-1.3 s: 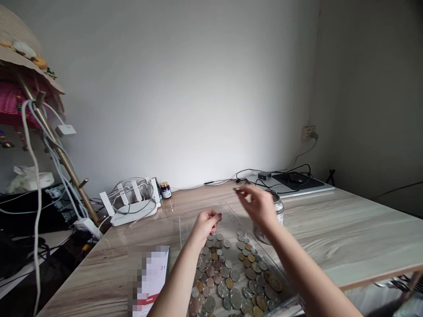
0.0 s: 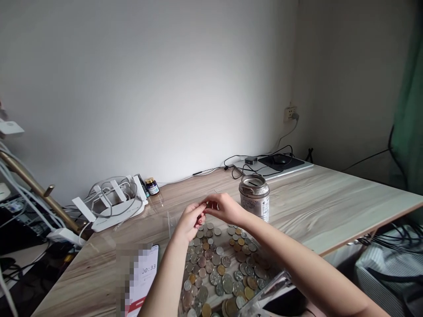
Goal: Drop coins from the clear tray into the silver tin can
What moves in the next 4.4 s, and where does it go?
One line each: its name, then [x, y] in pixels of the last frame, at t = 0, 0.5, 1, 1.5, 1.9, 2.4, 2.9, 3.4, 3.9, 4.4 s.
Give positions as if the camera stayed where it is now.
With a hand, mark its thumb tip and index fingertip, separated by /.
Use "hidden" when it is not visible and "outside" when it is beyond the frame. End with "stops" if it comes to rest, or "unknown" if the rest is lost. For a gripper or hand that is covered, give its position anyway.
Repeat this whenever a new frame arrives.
handful of coins: [199, 217] [198, 213] [202, 216] [201, 214] [204, 216] [208, 219] [202, 216] [204, 217] [203, 216] [198, 212]
small coin: [204, 208] [241, 170] hidden hidden hidden hidden hidden hidden hidden hidden
small coin: hidden hidden hidden hidden [207, 207] [249, 181] hidden hidden hidden hidden
small coin: hidden hidden hidden hidden hidden hidden hidden [230, 175] [249, 180] hidden
left hand: [209, 203]/[206, 207] [202, 207]/[205, 202] [203, 213]/[205, 203] [208, 206]/[207, 201] [208, 202]/[211, 204] [210, 220]/[212, 208] [208, 210]/[206, 201] [205, 216]/[209, 206] [204, 215]/[207, 203] [198, 208]/[201, 198]
right hand: [203, 212]/[201, 207] [243, 172]/[240, 169] [248, 169]/[245, 168] [204, 207]/[203, 205] [207, 210]/[206, 209] [254, 181]/[250, 181] [206, 209]/[202, 205] [233, 178]/[229, 174] [249, 178]/[249, 178] [206, 213]/[206, 214]

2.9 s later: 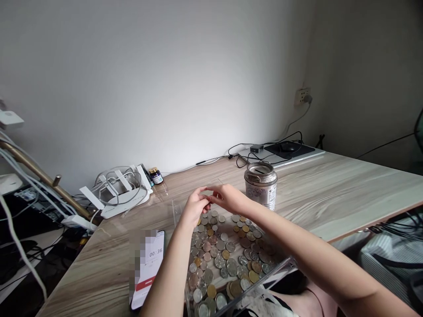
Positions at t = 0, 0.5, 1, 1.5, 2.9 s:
small coin: hidden [235, 162] [255, 168] hidden hidden
left hand: [212, 199]/[210, 189] [209, 204]/[213, 194] [207, 204]/[211, 192] [202, 197]/[204, 187] [207, 197]/[204, 186]
right hand: [209, 198]/[205, 194] [238, 166]/[234, 161] [255, 165]/[255, 166] [210, 202]/[209, 202] [205, 201]/[207, 201]

